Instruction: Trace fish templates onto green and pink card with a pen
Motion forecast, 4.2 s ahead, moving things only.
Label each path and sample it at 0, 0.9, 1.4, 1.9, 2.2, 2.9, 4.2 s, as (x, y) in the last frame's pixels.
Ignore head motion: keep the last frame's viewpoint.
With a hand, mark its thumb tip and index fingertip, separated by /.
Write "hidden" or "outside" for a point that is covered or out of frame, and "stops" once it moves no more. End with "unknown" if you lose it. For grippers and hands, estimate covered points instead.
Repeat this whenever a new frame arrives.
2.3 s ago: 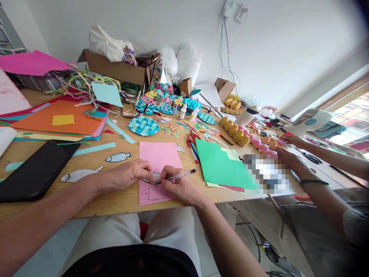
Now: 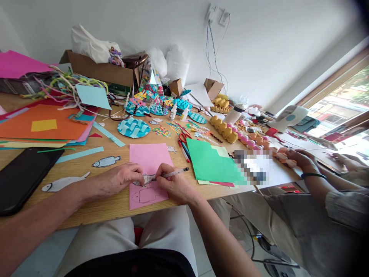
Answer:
left hand: (137, 177)/(142, 189) (139, 175)/(148, 183) (142, 177)/(148, 184) (143, 177)/(147, 185) (143, 177)/(148, 185) (142, 176)/(150, 185) (142, 177)/(153, 183)

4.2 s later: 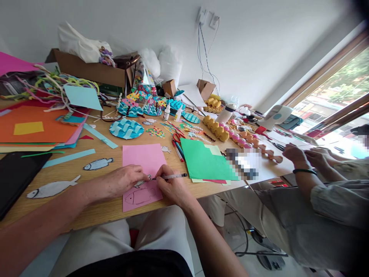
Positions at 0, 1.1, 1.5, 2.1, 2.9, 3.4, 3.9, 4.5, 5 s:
clear pen with black ends: (169, 177) (169, 175) (168, 175) (168, 174) (167, 172) (167, 170) (166, 170) (162, 170) (159, 170)
right hand: (159, 179)/(158, 181) (158, 177)/(157, 178) (157, 176)/(156, 179) (158, 175)/(158, 177) (157, 172)/(157, 174) (156, 173)/(156, 174) (156, 173)/(155, 175) (153, 174)/(152, 175) (150, 174)/(148, 176)

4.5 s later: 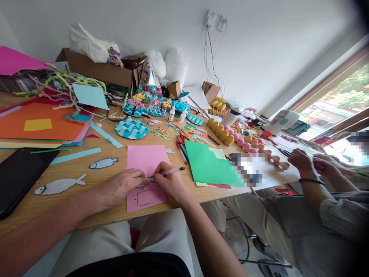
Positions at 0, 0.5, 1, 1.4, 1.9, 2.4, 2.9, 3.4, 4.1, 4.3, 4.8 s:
clear pen with black ends: (167, 172) (164, 172) (160, 171) (161, 172) (161, 171) (156, 170) (156, 171) (153, 170) (149, 170) (157, 170) (157, 179)
left hand: (137, 183)/(149, 187) (138, 184)/(148, 188) (133, 186)/(146, 191) (133, 185)/(147, 191) (132, 186)/(146, 191) (131, 188)/(148, 190) (128, 189)/(144, 188) (123, 191)/(141, 188) (123, 193)/(142, 188) (122, 192)/(140, 188) (129, 195)/(139, 192)
right hand: (158, 176)/(156, 177) (154, 175)/(152, 177) (151, 176)/(149, 177) (152, 175)/(150, 176) (151, 174)/(150, 175) (146, 176)/(144, 178) (146, 176)/(144, 177) (144, 176)/(141, 177) (139, 178)/(136, 177) (144, 171)/(141, 173) (145, 174)/(142, 175)

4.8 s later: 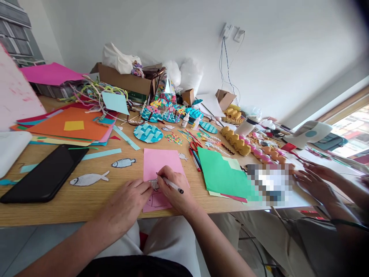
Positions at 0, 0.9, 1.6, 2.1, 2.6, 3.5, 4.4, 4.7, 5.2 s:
clear pen with black ends: (171, 183) (166, 172) (163, 173) (164, 172) (162, 173) (169, 183) (169, 186) (180, 185) (165, 182)
left hand: (144, 196)/(152, 194) (140, 200)/(152, 194) (142, 200)/(152, 196) (141, 200)/(152, 195) (141, 200)/(151, 196) (141, 199)/(154, 194) (145, 175)/(151, 185) (142, 176)/(150, 184) (146, 177)/(147, 182)
right hand: (160, 177)/(157, 177) (156, 179)/(153, 178) (153, 181)/(150, 180) (153, 180)/(150, 179) (152, 181)/(150, 180) (157, 177)/(154, 177) (160, 177)/(157, 178) (164, 182)/(162, 184) (152, 183)/(150, 184)

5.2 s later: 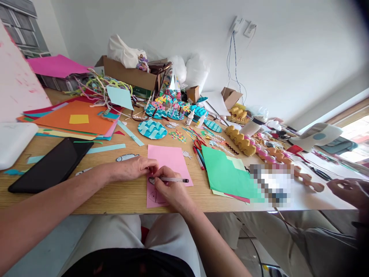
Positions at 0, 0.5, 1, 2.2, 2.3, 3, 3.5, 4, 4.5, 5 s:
clear pen with black ends: (170, 179) (167, 179) (169, 181) (178, 183) (179, 182) (179, 182) (188, 180) (196, 193) (198, 196) (197, 196)
striped white paper fish template: (155, 180) (154, 180) (154, 180) (158, 181) (158, 180) (160, 181) (167, 169) (108, 133) (110, 147) (98, 160)
left hand: (151, 173)/(151, 178) (150, 174)/(151, 178) (150, 176)/(152, 179) (153, 176)/(154, 178) (153, 176)/(154, 178) (154, 173)/(158, 173) (163, 170)/(172, 168) (109, 132)/(115, 128) (109, 146)/(112, 144) (98, 158)/(100, 156)
right hand: (157, 179)/(154, 180) (156, 179)/(152, 180) (156, 181)/(153, 182) (165, 185)/(162, 187) (167, 183)/(164, 185) (171, 183)/(166, 174) (175, 177)/(174, 168) (185, 181)/(183, 176) (186, 182)/(185, 179) (186, 183)/(184, 180)

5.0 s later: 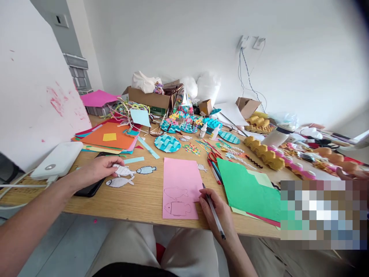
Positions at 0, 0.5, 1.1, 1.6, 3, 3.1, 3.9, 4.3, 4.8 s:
clear pen with black ends: (213, 212) (222, 215) (202, 197) (195, 211) (190, 212) stops
left hand: (123, 169)/(124, 168) (142, 184)/(146, 184) (161, 200)/(163, 201) (157, 191)/(173, 196) (159, 199)/(175, 196) stops
right hand: (201, 197)/(199, 193) (205, 197)/(201, 195) (187, 190)/(187, 194) (185, 199)/(181, 197) (182, 200)/(177, 198) stops

